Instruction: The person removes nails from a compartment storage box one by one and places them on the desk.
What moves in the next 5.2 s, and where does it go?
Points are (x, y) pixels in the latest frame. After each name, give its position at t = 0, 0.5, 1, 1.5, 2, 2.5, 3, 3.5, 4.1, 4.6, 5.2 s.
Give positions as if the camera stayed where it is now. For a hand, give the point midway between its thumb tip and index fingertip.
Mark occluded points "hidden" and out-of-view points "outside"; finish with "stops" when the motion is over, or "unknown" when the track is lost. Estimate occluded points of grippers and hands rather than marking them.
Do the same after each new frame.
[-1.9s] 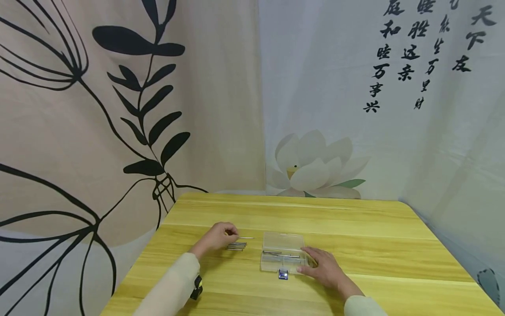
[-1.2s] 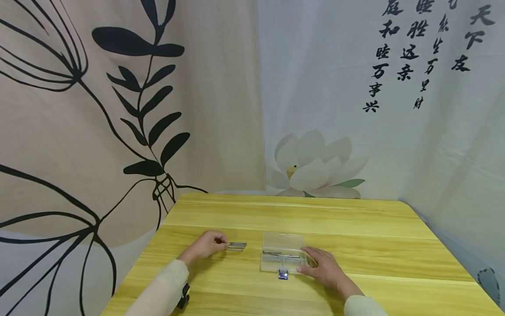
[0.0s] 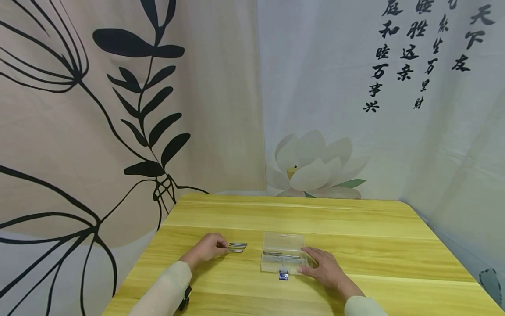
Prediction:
left hand: (224, 251) (223, 250) (229, 242) (245, 237) (265, 240) (275, 248) (276, 252) (276, 254) stops

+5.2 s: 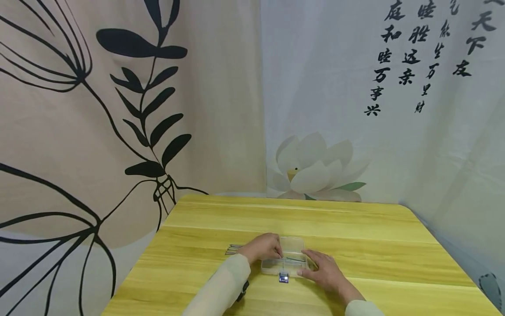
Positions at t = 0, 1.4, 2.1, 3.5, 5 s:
silver metal nail: (287, 258) (273, 238) (247, 237) (236, 250) (234, 257)
left hand: (277, 258) (261, 239) (239, 237) (226, 251) (228, 255)

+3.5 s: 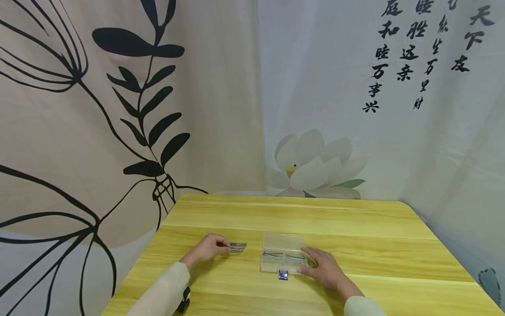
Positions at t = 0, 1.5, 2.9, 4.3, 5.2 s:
left hand: (226, 249) (227, 253) (261, 238) (284, 252) (284, 254)

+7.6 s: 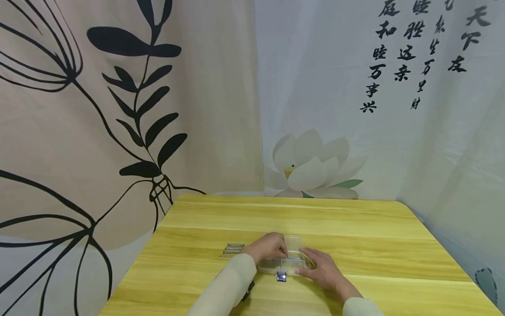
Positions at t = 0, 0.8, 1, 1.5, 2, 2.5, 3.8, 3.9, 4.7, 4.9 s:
silver metal nail: hidden (289, 258) (290, 257) (289, 256) (279, 241) (262, 234) (238, 234) (239, 234) (238, 240) (238, 242)
left hand: (282, 257) (282, 258) (281, 258) (281, 256) (272, 243) (255, 235) (233, 233) (233, 233) (233, 239) (232, 240)

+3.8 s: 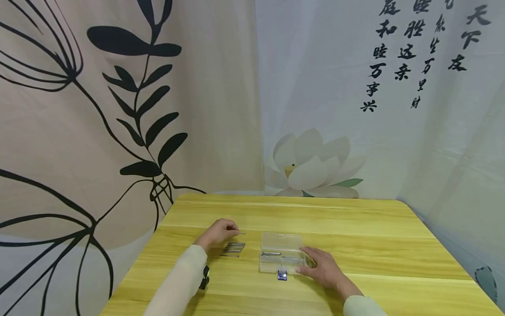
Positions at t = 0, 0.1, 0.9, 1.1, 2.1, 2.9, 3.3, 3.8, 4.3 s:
left hand: (234, 232) (234, 232) (233, 238) (233, 239) (234, 240) (247, 233) (256, 235) (265, 241) (272, 247)

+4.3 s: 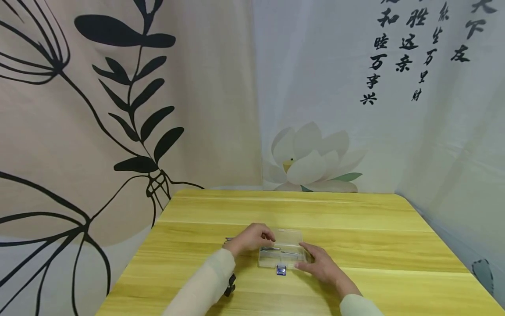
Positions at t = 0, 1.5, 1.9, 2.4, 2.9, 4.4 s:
left hand: (270, 243) (276, 248) (280, 250) stops

